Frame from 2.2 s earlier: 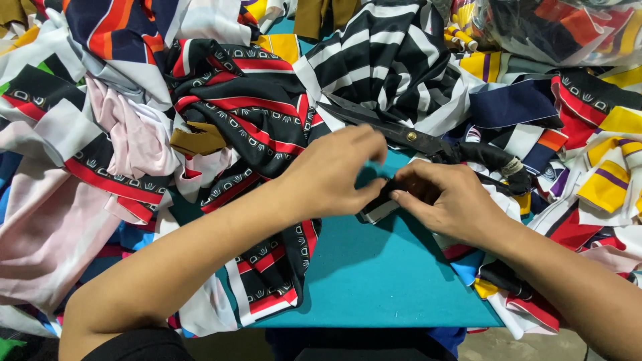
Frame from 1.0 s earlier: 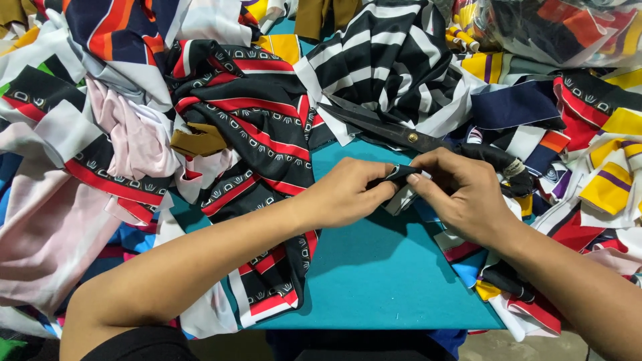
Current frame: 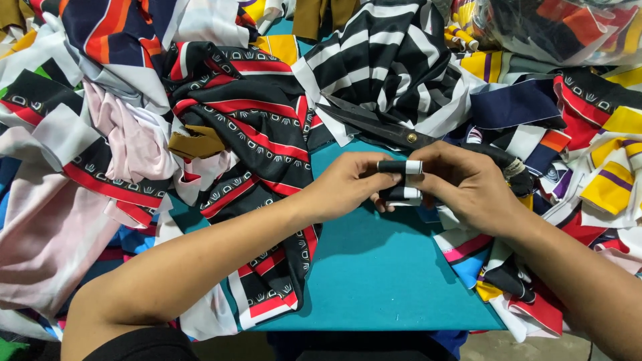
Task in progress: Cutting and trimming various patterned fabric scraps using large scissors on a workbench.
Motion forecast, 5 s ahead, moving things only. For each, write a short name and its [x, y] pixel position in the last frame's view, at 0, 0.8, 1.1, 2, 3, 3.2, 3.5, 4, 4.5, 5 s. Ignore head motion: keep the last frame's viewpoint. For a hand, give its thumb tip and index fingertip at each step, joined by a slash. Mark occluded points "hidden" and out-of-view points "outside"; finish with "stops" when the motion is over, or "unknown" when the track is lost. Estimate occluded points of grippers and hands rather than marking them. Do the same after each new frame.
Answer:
small black and white fabric strip: [400, 178] [402, 172] [401, 168] [404, 167] [423, 156] hidden hidden hidden hidden hidden
left hand: [394, 174]/[409, 183] [386, 159]/[406, 160] [390, 169]/[403, 155] [391, 164]/[401, 154] [402, 180]/[401, 159] [400, 177]/[405, 161] [396, 178]/[404, 170] [404, 187]/[406, 184] [413, 199]/[410, 149] [413, 252]/[384, 228]
right hand: [413, 178]/[402, 165] [426, 170]/[407, 165] [421, 177]/[411, 143] [411, 182]/[404, 155] [433, 171]/[443, 143] unknown

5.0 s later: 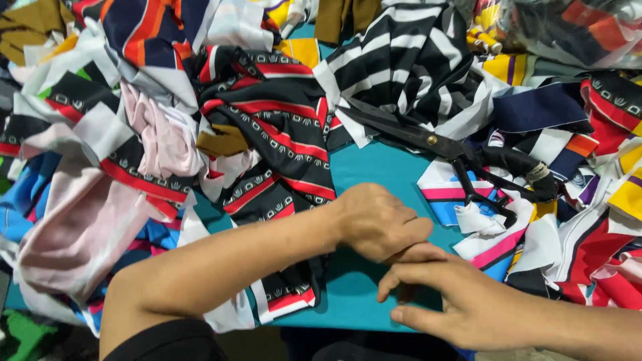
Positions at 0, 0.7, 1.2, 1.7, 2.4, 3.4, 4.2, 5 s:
large black scissors: [432, 140] [432, 140] [432, 141] [473, 136] [497, 105] [541, 107] [602, 92] [512, 117]
large black and white striped fabric: [405, 68] [405, 68] [405, 68] [405, 68] [400, 88] [408, 101] [418, 98] [409, 90]
left hand: [435, 257]/[405, 232] [432, 233]/[412, 217] [421, 191]/[405, 189] [419, 187]/[402, 187] [380, 160]/[375, 154] [377, 106]/[332, 98] [377, 140]/[374, 129] [412, 153]/[425, 95]
right hand: [394, 314]/[382, 303] [403, 280]/[384, 255] [459, 173]/[468, 133] [478, 163]/[502, 140] [475, 128]/[474, 113] [505, 135]/[499, 115] [549, 118]/[576, 116] [487, 141]/[501, 114]

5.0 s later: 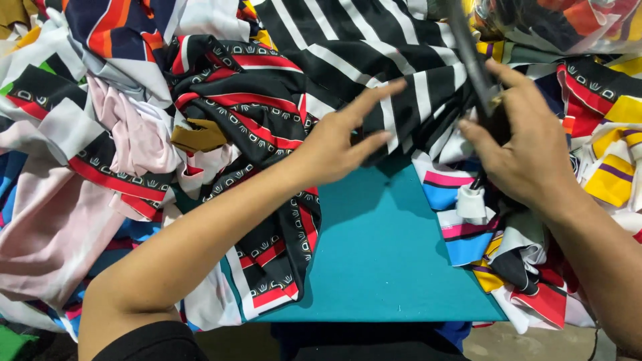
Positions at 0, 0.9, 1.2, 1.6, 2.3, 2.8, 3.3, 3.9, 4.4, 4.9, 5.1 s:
large black scissors: [488, 102] [485, 107] [512, 96] [449, 146] [438, 148] [404, 198] [370, 149] [381, 161] [388, 147] [438, 86] [483, 59]
large black and white striped fabric: [386, 78] [395, 86] stops
left hand: [391, 142]/[402, 82] [382, 126]/[402, 106] [352, 137]/[368, 100] [427, 214]/[414, 197] [430, 245]/[401, 248] [414, 184]/[421, 187] [367, 132]/[371, 141] [383, 144]/[382, 151] [402, 175]/[401, 139] [408, 168]/[406, 166] [367, 116]/[336, 125]
right hand: [464, 127]/[478, 101] [466, 137]/[487, 128] [486, 118]/[512, 100] [435, 178]/[444, 150] [435, 162]/[442, 145] [411, 218]/[407, 188] [408, 233]/[410, 179] [414, 236]/[423, 140] [440, 208]/[430, 156] [466, 161]/[475, 109] [493, 144]/[508, 88]

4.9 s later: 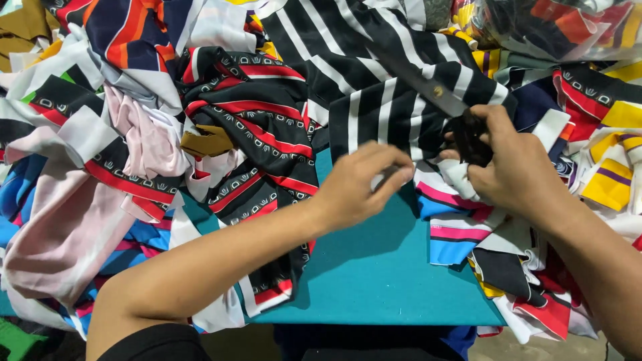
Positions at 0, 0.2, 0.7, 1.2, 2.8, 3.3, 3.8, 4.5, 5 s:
large black scissors: [438, 92] [480, 66] [447, 83] [445, 80] [458, 224] [434, 235] [421, 230] [418, 231] [414, 227]
left hand: [408, 171]/[406, 169] [368, 121]/[338, 130] [357, 116]/[346, 126] [377, 148]/[403, 135] [367, 119]/[378, 98] [380, 136]/[377, 84] [382, 152]/[383, 92] [370, 127]/[381, 96] [383, 166]/[389, 88]
right hand: [467, 166]/[475, 115] [492, 148]/[505, 94] [445, 157]/[467, 108] [458, 157]/[470, 106] [482, 286]/[454, 249] [479, 354]/[450, 308] [456, 309]/[420, 258] [436, 314]/[417, 259] [448, 314]/[410, 265]

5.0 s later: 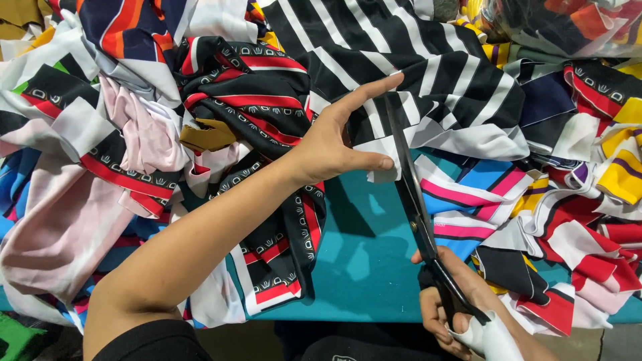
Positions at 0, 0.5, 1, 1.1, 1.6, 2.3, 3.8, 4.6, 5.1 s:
left hand: [390, 163]/[397, 82] [387, 140]/[394, 80] [391, 161]/[392, 79] [390, 161]/[391, 79] [391, 164]/[388, 76] [393, 171]/[389, 77] [383, 133]/[389, 86] [395, 156]/[382, 70] [327, 260]/[333, 221]
right hand: [453, 312]/[413, 262] [427, 313]/[408, 259] [428, 309]/[408, 255] [425, 306]/[407, 255] [427, 307]/[407, 255] [420, 304]/[409, 255] [415, 306]/[409, 252] [422, 306]/[411, 252] [427, 290]/[412, 244]

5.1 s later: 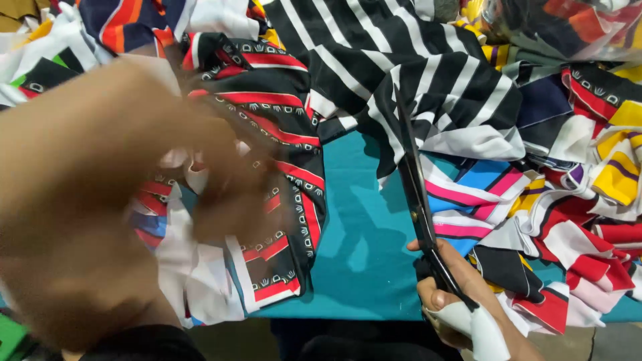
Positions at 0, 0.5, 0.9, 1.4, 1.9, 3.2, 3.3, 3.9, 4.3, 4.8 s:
large black scissors: [420, 217] [420, 215] [413, 216] [408, 216] [408, 212] [411, 217] [411, 211] [408, 215] [406, 214] [474, 204]
left hand: [326, 262]/[331, 223] [355, 253]/[318, 255] [386, 130]/[385, 121] [365, 126]/[360, 128] [355, 121]/[344, 107] [381, 148]/[371, 90] [380, 149]/[367, 84] [382, 157]/[361, 82] [381, 159]/[360, 83] [344, 93]/[361, 72]
right hand: [425, 292]/[410, 246] [432, 288]/[408, 248] [437, 289]/[405, 247] [424, 282]/[403, 243] [425, 272]/[402, 240] [430, 283]/[405, 242] [429, 284]/[405, 242] [423, 288]/[399, 245] [415, 309]/[399, 243] [503, 289]/[491, 209]

